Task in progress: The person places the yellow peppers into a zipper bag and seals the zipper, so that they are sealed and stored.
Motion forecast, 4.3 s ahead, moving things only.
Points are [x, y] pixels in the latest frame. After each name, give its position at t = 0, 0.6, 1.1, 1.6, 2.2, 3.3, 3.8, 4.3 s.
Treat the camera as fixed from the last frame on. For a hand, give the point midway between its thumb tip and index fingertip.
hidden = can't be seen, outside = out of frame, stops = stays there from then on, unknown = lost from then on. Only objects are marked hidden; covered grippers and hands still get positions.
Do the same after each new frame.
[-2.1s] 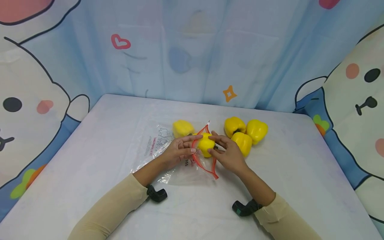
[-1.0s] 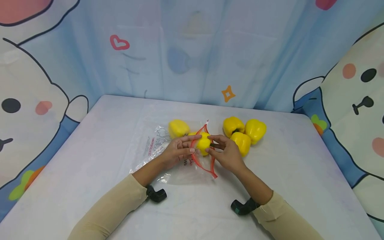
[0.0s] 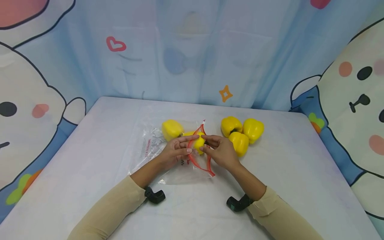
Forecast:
right hand: [211, 142] [209, 142] [210, 142] [225, 143] [249, 141] [249, 147] [247, 145] [245, 146]

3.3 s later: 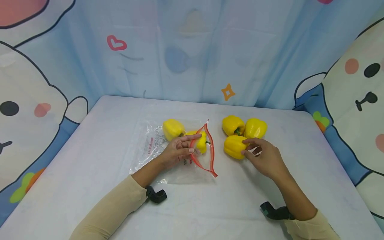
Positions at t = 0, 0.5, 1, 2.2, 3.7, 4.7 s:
yellow bell pepper: [236, 147] [236, 147] [235, 147] [236, 146] [216, 155] [212, 154]
right hand: [252, 147] [250, 145] [248, 145] [248, 144] [230, 153] [226, 153]

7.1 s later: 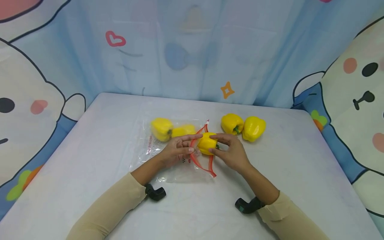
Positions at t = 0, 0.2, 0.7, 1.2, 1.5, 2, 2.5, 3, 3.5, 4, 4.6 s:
right hand: [220, 142] [218, 142] [214, 142] stops

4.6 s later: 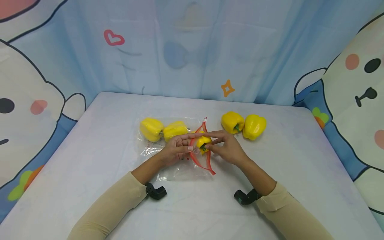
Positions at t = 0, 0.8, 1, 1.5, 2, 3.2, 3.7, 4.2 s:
yellow bell pepper: [203, 143] [203, 143] [203, 143] [202, 143] [201, 139] [197, 135] stops

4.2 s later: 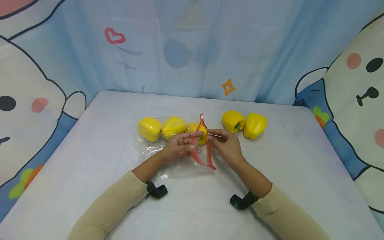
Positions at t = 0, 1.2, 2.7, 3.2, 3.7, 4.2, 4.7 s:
yellow bell pepper: [255, 125] [255, 125] [246, 136] [246, 137] [245, 138] [241, 137] [222, 145]
right hand: [219, 134] [270, 119] [265, 127] [261, 128] [260, 129] [256, 130] [239, 137]

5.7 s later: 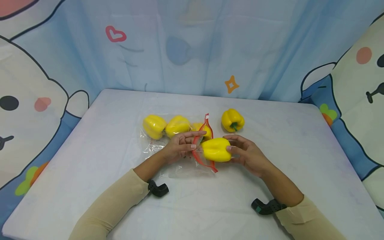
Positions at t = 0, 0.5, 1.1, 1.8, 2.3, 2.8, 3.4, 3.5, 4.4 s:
yellow bell pepper: [217, 150] [213, 153] [210, 153] [209, 153] [208, 154] [207, 154] [204, 155] [203, 155] [202, 157]
right hand: [233, 142] [230, 146] [227, 146] [228, 147] [226, 147] [225, 149] [223, 149] stops

